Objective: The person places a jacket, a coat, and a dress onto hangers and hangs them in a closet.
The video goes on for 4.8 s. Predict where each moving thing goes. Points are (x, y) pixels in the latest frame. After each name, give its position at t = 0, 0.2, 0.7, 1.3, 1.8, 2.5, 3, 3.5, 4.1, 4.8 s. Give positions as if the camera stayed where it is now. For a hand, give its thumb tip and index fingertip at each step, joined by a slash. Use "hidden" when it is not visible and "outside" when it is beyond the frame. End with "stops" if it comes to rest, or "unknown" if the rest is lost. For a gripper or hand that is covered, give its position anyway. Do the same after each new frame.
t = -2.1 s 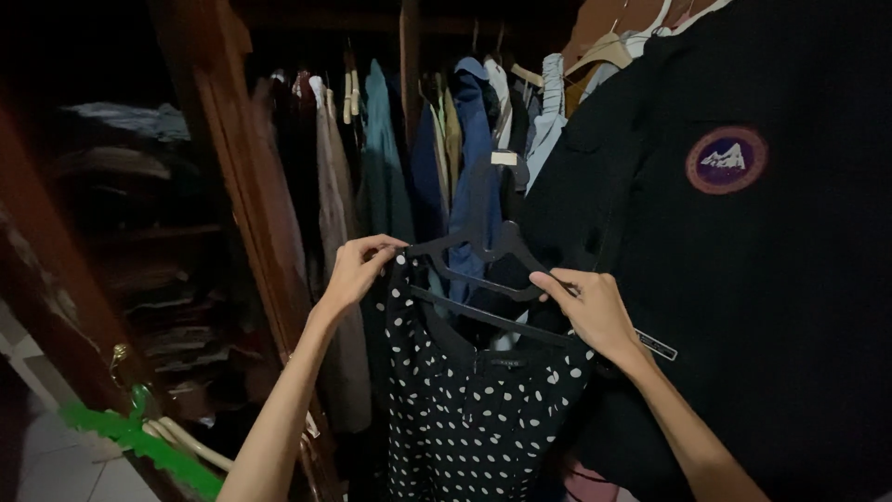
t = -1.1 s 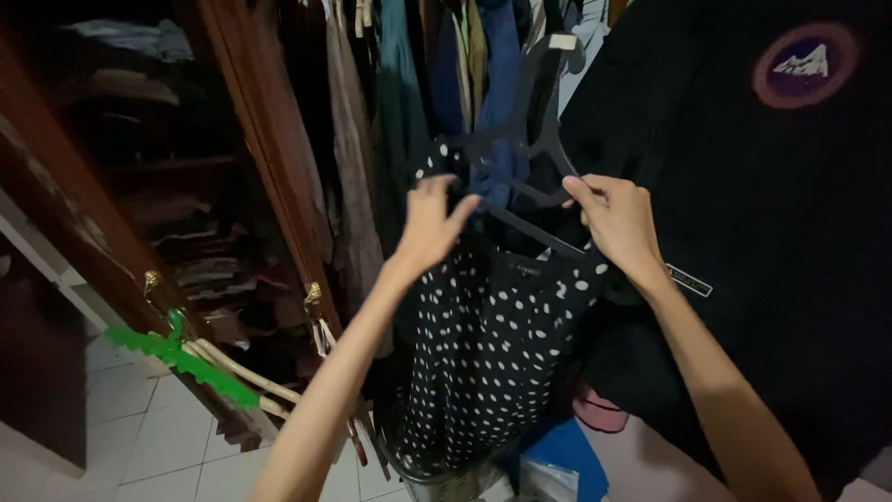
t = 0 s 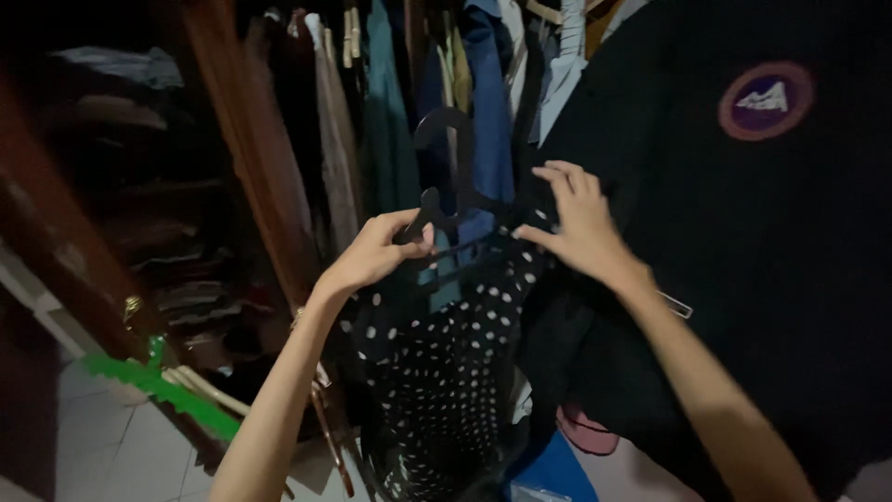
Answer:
black polka dot dress: (446, 383) (441, 394) (475, 388) (488, 305) (440, 233) (414, 213) (417, 199) (416, 209) (412, 225) (409, 222)
black plastic hanger: (457, 212) (456, 240) (484, 220) (498, 109) (419, 33) (392, 14) hidden hidden hidden hidden
left hand: (427, 247)/(422, 247) (415, 257)/(414, 260) (446, 210)/(456, 198) (375, 119)/(353, 57) (365, 86)/(337, 15) (351, 87)/(322, 17) (381, 60)/outside (389, 64)/(362, 1) (396, 60)/outside (386, 65)/outside
right hand: (520, 233)/(532, 182) (547, 267)/(541, 254) (583, 293)/(570, 282) (573, 200)/(556, 189) (462, 94)/(471, 76) (410, 56)/(420, 42) (411, 18)/(412, 22) (381, 10)/(386, 20) (360, 35)/(371, 42) (362, 46)/(376, 49)

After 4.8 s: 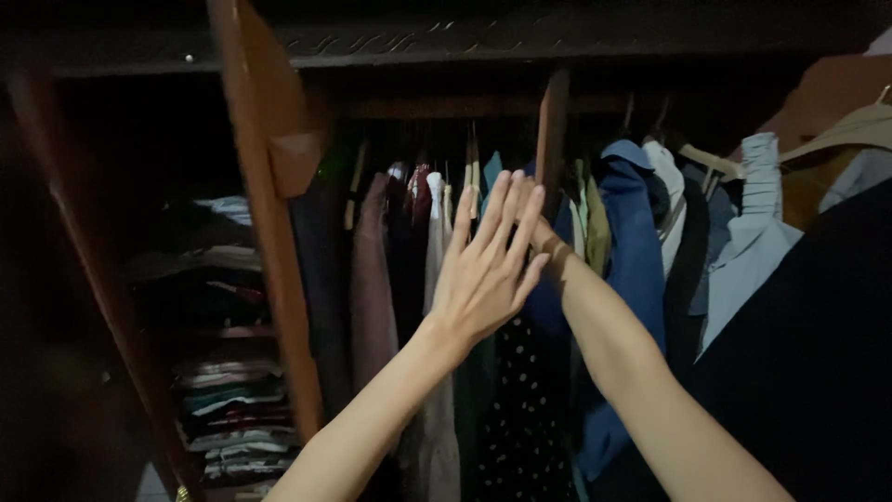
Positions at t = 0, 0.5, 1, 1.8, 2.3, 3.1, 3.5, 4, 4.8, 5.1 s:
black polka dot dress: (523, 397) (523, 382) (543, 481) stops
left hand: (544, 254)/(532, 184) (524, 279)/(515, 215) (505, 289)/(498, 228) (515, 344)/(504, 282) (532, 413)/(534, 349) (544, 454)/(542, 374) (540, 458)/(537, 379) (533, 456)/(528, 380) (558, 461)/(552, 384) (563, 454)/(548, 380)
right hand: (496, 194)/(510, 197) (508, 214)/(526, 170) (550, 274)/(565, 221) (730, 367)/(748, 294) (677, 455)/(678, 369) (660, 491)/(669, 400) unknown

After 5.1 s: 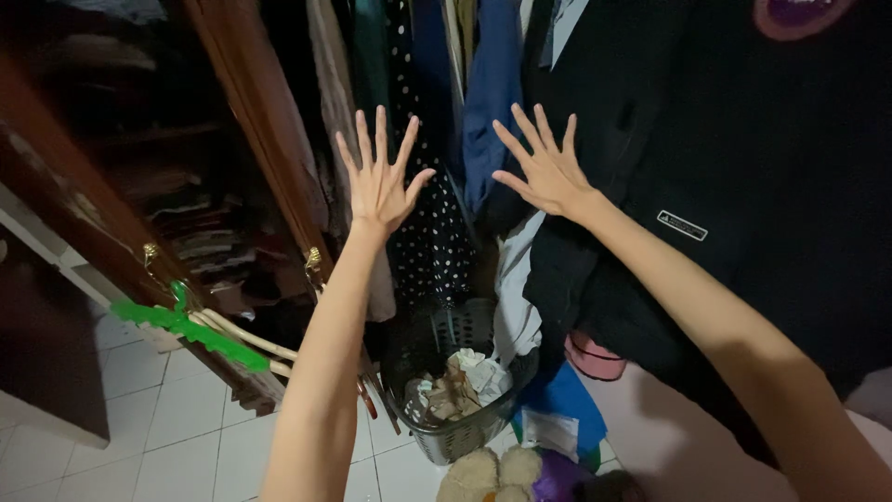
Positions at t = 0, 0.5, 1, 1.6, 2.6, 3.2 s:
left hand: (434, 168)/(415, 116) (416, 178)/(387, 137) (414, 190)/(397, 143) (419, 192)/(405, 145) (428, 194)/(413, 145) (433, 201)/(419, 154)
right hand: (495, 177)/(497, 123) (473, 172)/(486, 132) (482, 193)/(485, 146) (483, 192)/(487, 143) (488, 197)/(493, 148) (490, 199)/(496, 151)

